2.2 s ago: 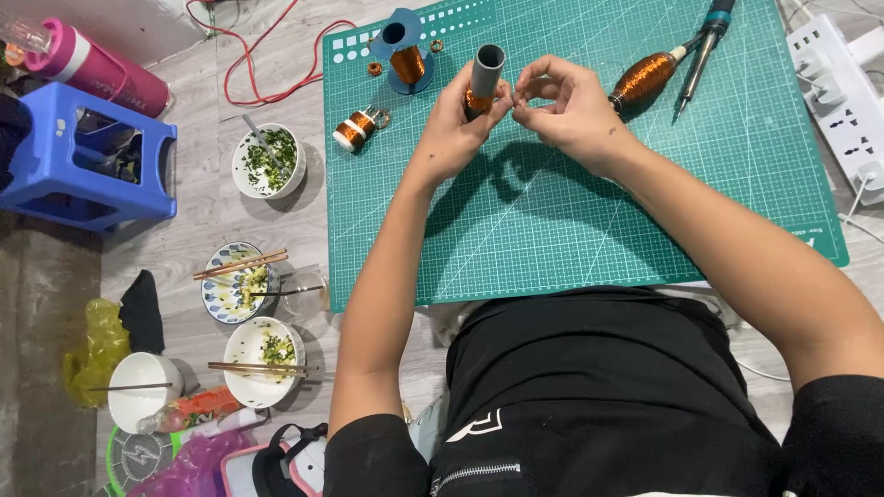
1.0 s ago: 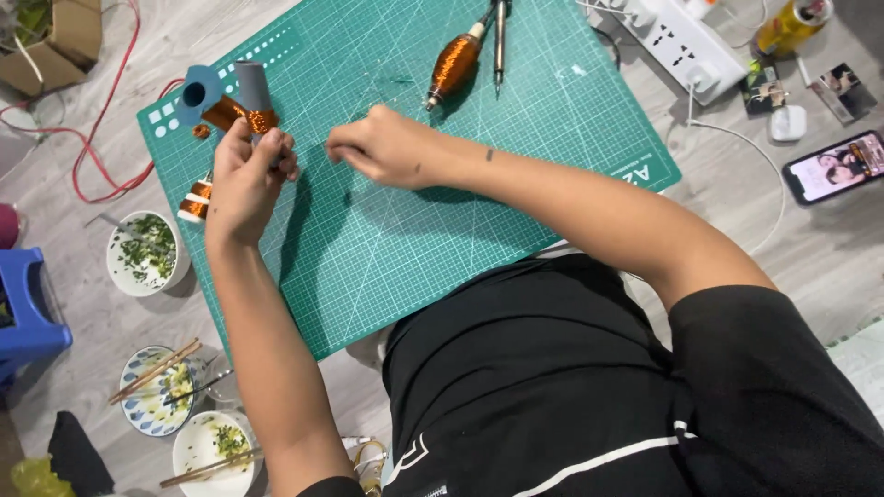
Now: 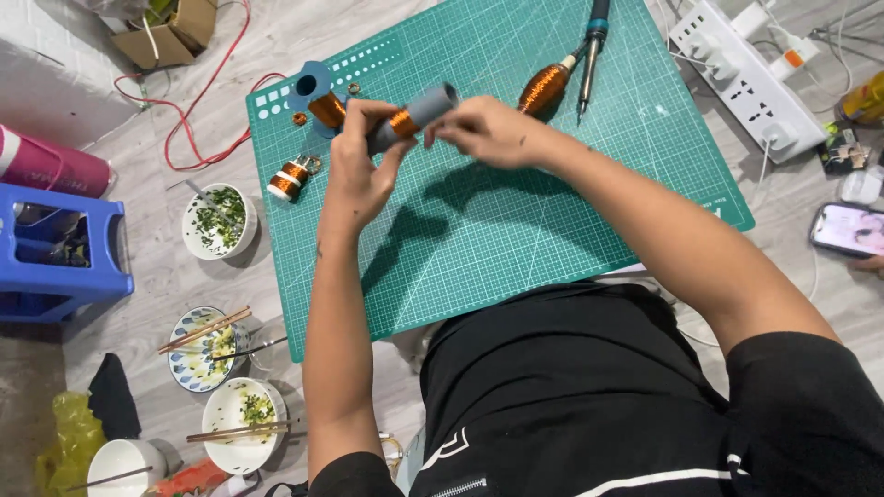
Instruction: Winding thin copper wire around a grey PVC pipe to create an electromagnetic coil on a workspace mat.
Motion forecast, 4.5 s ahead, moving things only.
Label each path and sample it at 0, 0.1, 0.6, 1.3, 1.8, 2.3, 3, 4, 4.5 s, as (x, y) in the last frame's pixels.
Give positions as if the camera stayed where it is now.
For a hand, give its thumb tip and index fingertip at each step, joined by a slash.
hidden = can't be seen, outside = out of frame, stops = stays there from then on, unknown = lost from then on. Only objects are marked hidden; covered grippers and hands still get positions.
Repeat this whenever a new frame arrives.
grey PVC pipe with copper wire coil: (407, 121) (398, 110) (433, 155) (351, 93) (409, 130) (440, 155) (296, 93) (327, 106) (383, 110)
left hand: (410, 140)/(392, 116) (401, 135)/(384, 110) (422, 168)/(419, 149) (367, 115)/(369, 91) (399, 156)/(399, 117) (425, 169)/(438, 125) (324, 108)/(320, 82) (347, 126)/(351, 105) (392, 131)/(394, 110)
right hand: (435, 127)/(444, 154) (435, 144)/(432, 159) (434, 110)/(428, 122) (422, 152)/(419, 166) (433, 155)/(436, 171) (440, 121)/(438, 134) (435, 137)/(422, 135) (438, 123)/(410, 84) (414, 134)/(394, 139)

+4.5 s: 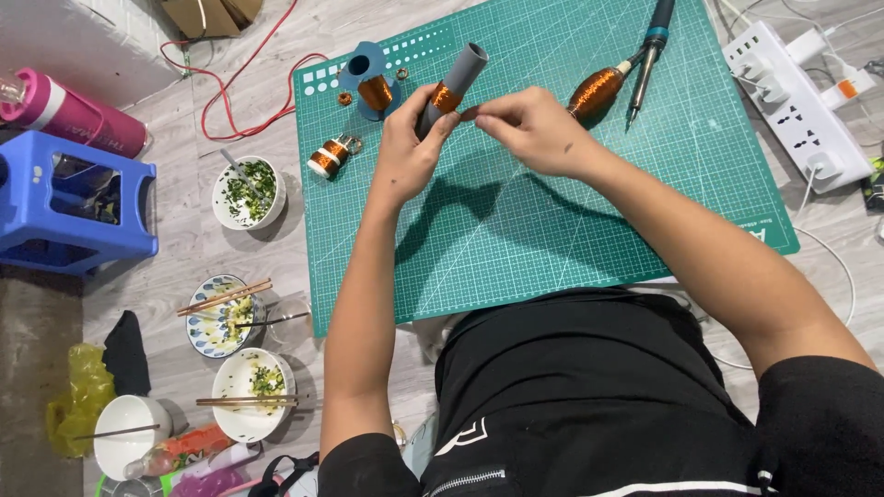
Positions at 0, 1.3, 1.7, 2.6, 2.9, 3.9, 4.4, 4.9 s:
grey PVC pipe with copper wire coil: (449, 91) (264, 243) (332, 250) (510, 157) (477, 98) (485, 108) (468, 117) (464, 105)
left hand: (456, 112)/(459, 93) (268, 261)/(254, 236) (319, 269)/(314, 228) (494, 180)/(502, 145) (472, 118)/(468, 89) (478, 92)/(486, 63) (493, 110)/(490, 76) (499, 103)/(475, 49)
right hand: (477, 118)/(455, 122) (304, 269)/(299, 279) (323, 224)/(311, 226) (515, 101)/(498, 102) (506, 143)/(492, 149) (519, 92)/(502, 103) (514, 100)/(500, 110) (512, 94)/(505, 95)

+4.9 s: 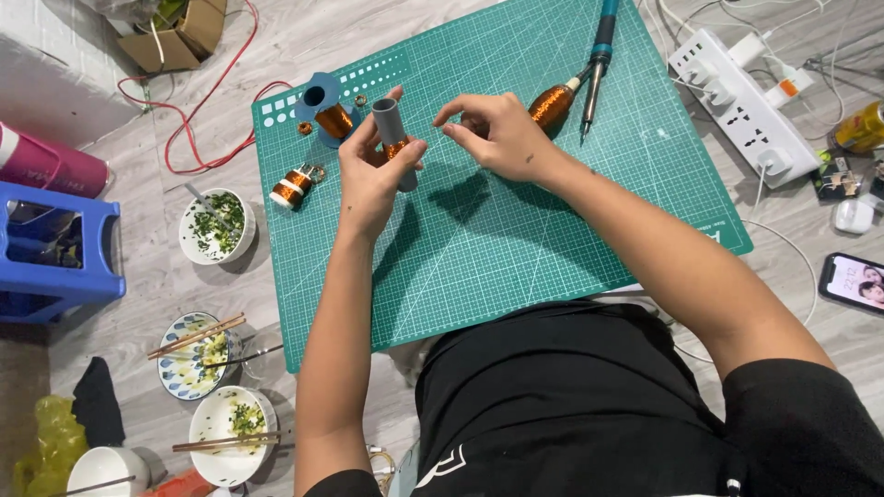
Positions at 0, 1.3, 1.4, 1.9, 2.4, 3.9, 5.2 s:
grey PVC pipe with copper wire coil: (395, 142) (415, 128) (420, 126) (405, 133) (389, 128) (381, 131) (383, 135)
left hand: (427, 139)/(401, 88) (428, 144)/(418, 125) (427, 142)/(429, 112) (425, 136)/(429, 138) (415, 128)/(418, 126) (410, 135)/(403, 137) (407, 144)/(403, 145)
right hand: (443, 128)/(437, 128) (442, 131)/(445, 133) (440, 133)/(446, 134) (439, 149)/(437, 139) (438, 140)/(438, 135) (448, 141)/(445, 141) (424, 165)/(412, 165)

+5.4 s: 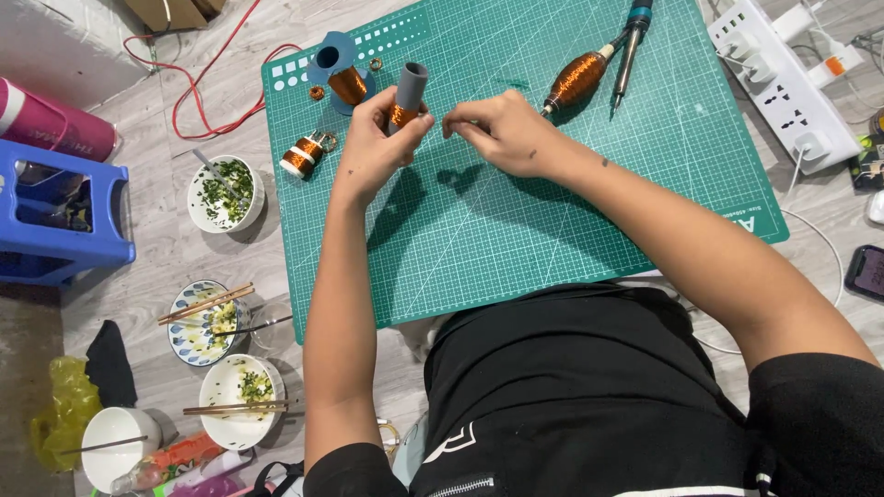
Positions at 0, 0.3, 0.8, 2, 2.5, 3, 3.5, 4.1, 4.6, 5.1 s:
grey PVC pipe with copper wire coil: (405, 106) (433, 150) (441, 139) (421, 109) (448, 181) (435, 120) (433, 160) (431, 123) (424, 144) (458, 155)
left hand: (432, 116)/(427, 116) (418, 161)/(429, 150) (446, 134)/(440, 137) (408, 124)/(398, 102) (438, 179)/(439, 155) (422, 123)/(427, 113) (413, 166)/(412, 160) (418, 125)/(416, 132) (404, 142)/(404, 117) (447, 149)/(438, 141)
right hand: (453, 127)/(444, 138) (463, 132)/(442, 138) (461, 136)/(451, 132) (459, 143)/(454, 139) (463, 140)/(455, 138) (460, 139)/(457, 137) (475, 150)/(449, 140) (456, 140)/(453, 139) (458, 152)/(467, 156) (463, 142)/(482, 156)

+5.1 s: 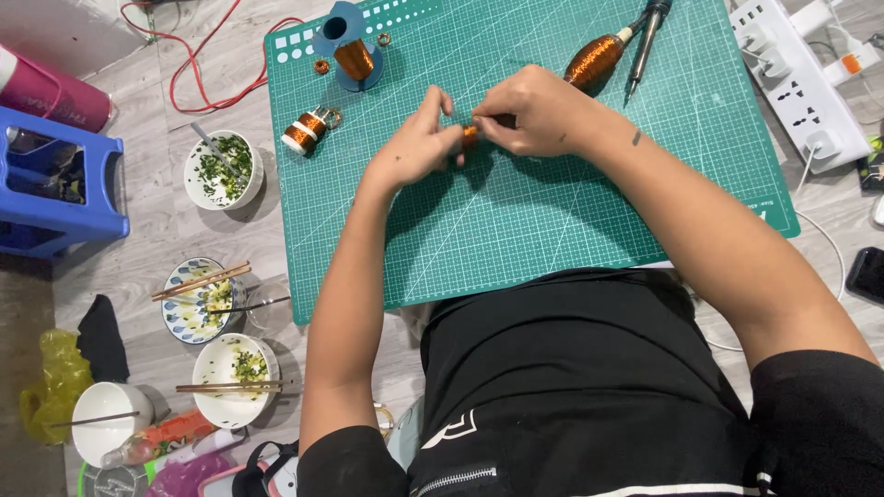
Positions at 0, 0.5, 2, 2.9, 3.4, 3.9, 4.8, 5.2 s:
grey PVC pipe with copper wire coil: (470, 135) (444, 94) (454, 135) (449, 80) (462, 134) (458, 116) (472, 162) (444, 91)
left hand: (459, 129)/(450, 120) (426, 103)/(413, 78) (434, 134)/(435, 114) (434, 96)/(426, 83) (448, 132)/(446, 113) (446, 112)/(454, 107) (458, 154)/(454, 138) (430, 101)/(418, 85)
right hand: (476, 121)/(495, 138) (484, 118)/(488, 132) (492, 135)/(471, 128) (474, 113)/(475, 116) (506, 119)/(480, 118) (470, 111)/(473, 112) (468, 101)/(468, 108) (469, 120)/(468, 115)

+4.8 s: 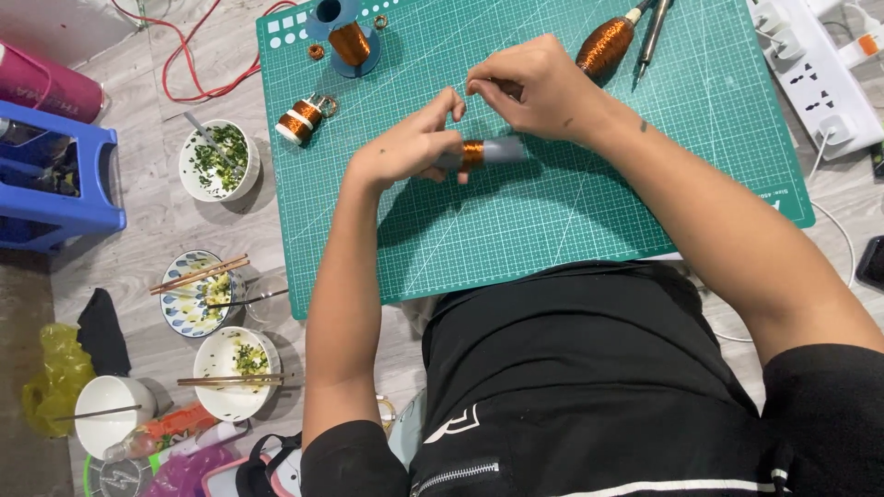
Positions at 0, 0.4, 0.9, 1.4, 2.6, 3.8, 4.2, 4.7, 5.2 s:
grey PVC pipe with copper wire coil: (474, 152) (444, 76) (460, 126) (474, 146) (467, 141) (437, 66) (432, 63) stops
left hand: (459, 143)/(455, 125) (429, 86)/(416, 69) (432, 130)/(436, 98) (458, 138)/(460, 122) (465, 147)/(458, 122) (451, 63)/(446, 88) (445, 60)/(456, 75) (440, 56)/(449, 75) (441, 57)/(447, 75)
right hand: (470, 86)/(469, 94) (471, 107)/(469, 101) (498, 116)/(475, 97) (471, 99)/(475, 93) (476, 91)/(478, 96) (466, 72)/(459, 68) (463, 65)/(467, 58) (465, 71)/(466, 74) (470, 94)/(481, 82)

